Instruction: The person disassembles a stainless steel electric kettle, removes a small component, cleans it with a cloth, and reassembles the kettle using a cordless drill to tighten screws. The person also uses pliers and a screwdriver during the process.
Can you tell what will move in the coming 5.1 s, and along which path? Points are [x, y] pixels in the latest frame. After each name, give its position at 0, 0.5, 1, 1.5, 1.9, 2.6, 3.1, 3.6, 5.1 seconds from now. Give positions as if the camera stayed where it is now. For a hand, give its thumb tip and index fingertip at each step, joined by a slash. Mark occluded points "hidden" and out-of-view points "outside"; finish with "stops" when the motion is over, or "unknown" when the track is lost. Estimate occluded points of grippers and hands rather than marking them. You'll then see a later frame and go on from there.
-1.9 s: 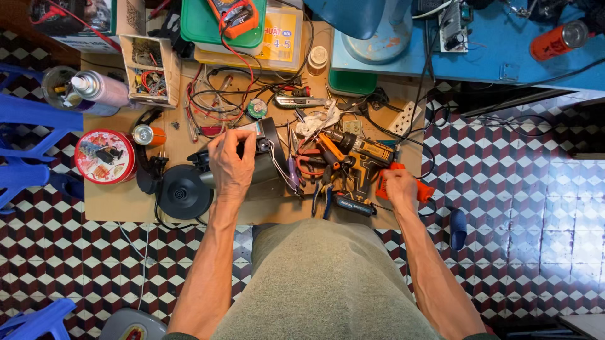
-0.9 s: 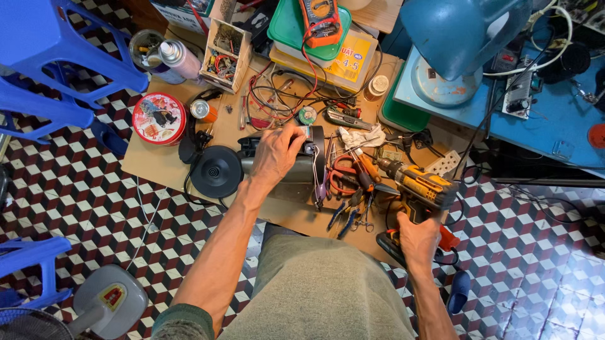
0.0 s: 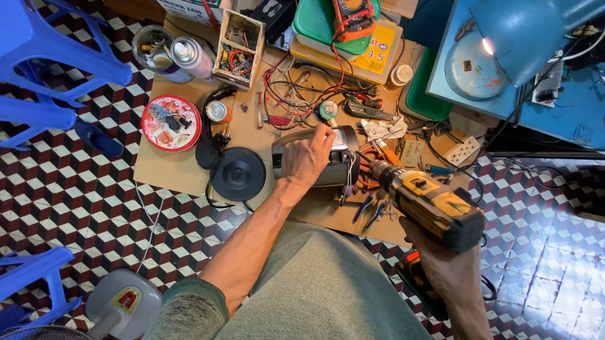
yellow and black cordless drill: [427, 215] [409, 200] [410, 198] [413, 197] [408, 196] [393, 165] [394, 167] [401, 168] [415, 188]
right hand: [404, 225]/[415, 207] [384, 212]/[393, 202] [387, 214]/[396, 204] [389, 214]/[399, 207] [385, 214]/[397, 202] [373, 186]/[383, 165] [374, 187]/[386, 167] [378, 191]/[392, 173] [402, 191]/[410, 188]

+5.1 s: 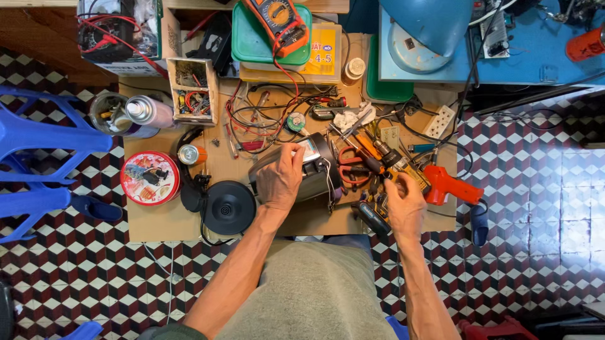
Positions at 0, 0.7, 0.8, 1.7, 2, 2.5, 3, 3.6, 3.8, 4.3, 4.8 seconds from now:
stainless steel electric kettle: [296, 172] [290, 171] [289, 169] [291, 172] [293, 171] [293, 161] [289, 159] [291, 168] stops
right hand: [388, 183]/[396, 178] [323, 165]/[318, 158] [323, 164]/[317, 157] [320, 171]/[321, 164] [329, 150]/[330, 145] [333, 68]/[336, 62] [334, 62]/[335, 58] [309, 143]/[306, 148] [311, 145]/[308, 147] [330, 150]/[328, 146] [326, 163]/[325, 160]

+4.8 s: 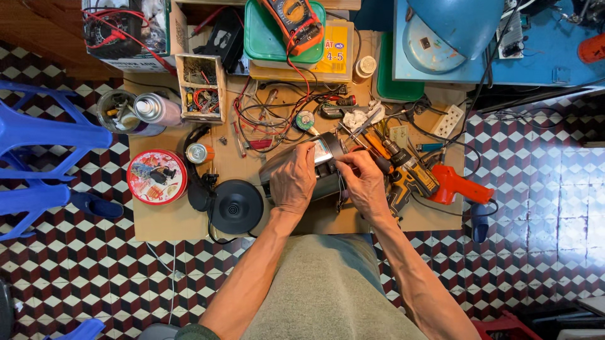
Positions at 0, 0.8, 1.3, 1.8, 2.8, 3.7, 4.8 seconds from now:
yellow and black cordless drill: [409, 175] [409, 175] [409, 175] [409, 178] [466, 237] [402, 228] [401, 224]
left hand: [312, 151]/[308, 148] [314, 152]/[309, 149] [313, 152]/[308, 150] [313, 151]/[308, 149] [320, 163]/[313, 157] stops
right hand: [339, 168]/[337, 165] [332, 170]/[333, 162] [331, 169]/[334, 163] [394, 168]/[386, 174] [440, 241]/[443, 222] [380, 245]/[388, 226] [378, 242]/[387, 225]

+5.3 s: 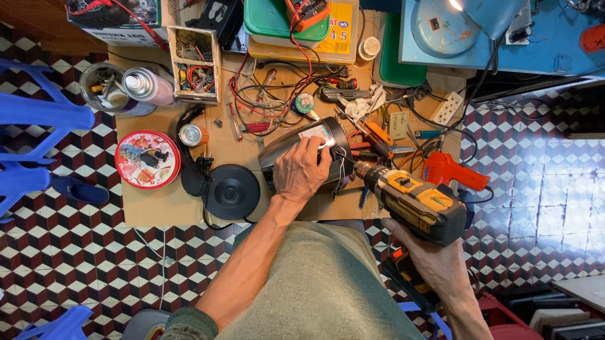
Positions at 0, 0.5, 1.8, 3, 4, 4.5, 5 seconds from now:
yellow and black cordless drill: [416, 210] [418, 205] [426, 209] [427, 205] [429, 196] stops
left hand: [325, 147]/[319, 147] [325, 148]/[319, 148] [328, 151]/[328, 144] [327, 151]/[329, 144] [329, 152]/[332, 143] [333, 155]/[329, 140] [337, 167]/[327, 147]
right hand: [389, 231]/[398, 218] [390, 226]/[400, 202] [400, 228]/[404, 220] [400, 226]/[404, 215] [400, 216]/[403, 216] [401, 217]/[404, 216] [402, 219]/[408, 213]

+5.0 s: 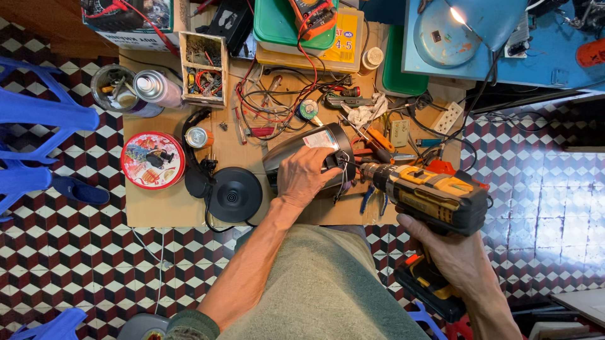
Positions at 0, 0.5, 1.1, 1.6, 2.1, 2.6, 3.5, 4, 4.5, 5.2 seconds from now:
yellow and black cordless drill: [431, 203] [425, 201] [421, 199] [406, 179] [399, 170] [400, 170] [397, 171] [395, 171] stops
right hand: [404, 223]/[409, 217] [397, 220]/[404, 214] [395, 220]/[403, 217] [390, 206]/[400, 200] [380, 194]/[379, 171] [387, 194]/[389, 177] [382, 190]/[383, 169] [377, 191]/[379, 169] [382, 194]/[383, 171] [387, 192]/[390, 168]

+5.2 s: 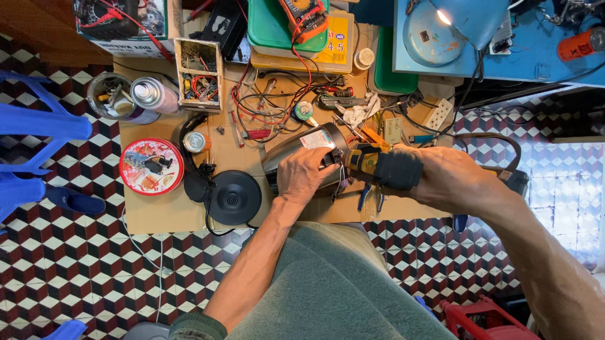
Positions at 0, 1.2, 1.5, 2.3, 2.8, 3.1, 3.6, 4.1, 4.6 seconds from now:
yellow and black cordless drill: [388, 168] [395, 162] [394, 153] [389, 153] stops
left hand: [336, 169]/[328, 151] [322, 153]/[318, 136] [323, 151]/[303, 135] [262, 204]/[259, 191] [244, 200]/[248, 187] [238, 215]/[238, 198] [406, 166]/[406, 154] [416, 134]/[410, 133] [417, 125]/[409, 122]
right hand: [384, 186]/[386, 163] [391, 160]/[384, 158] [384, 165]/[382, 166] [329, 48]/[330, 33] [322, 37]/[325, 37] [354, 108]/[353, 110] [416, 163]/[414, 158] [494, 109]/[475, 111] [491, 61]/[489, 48]

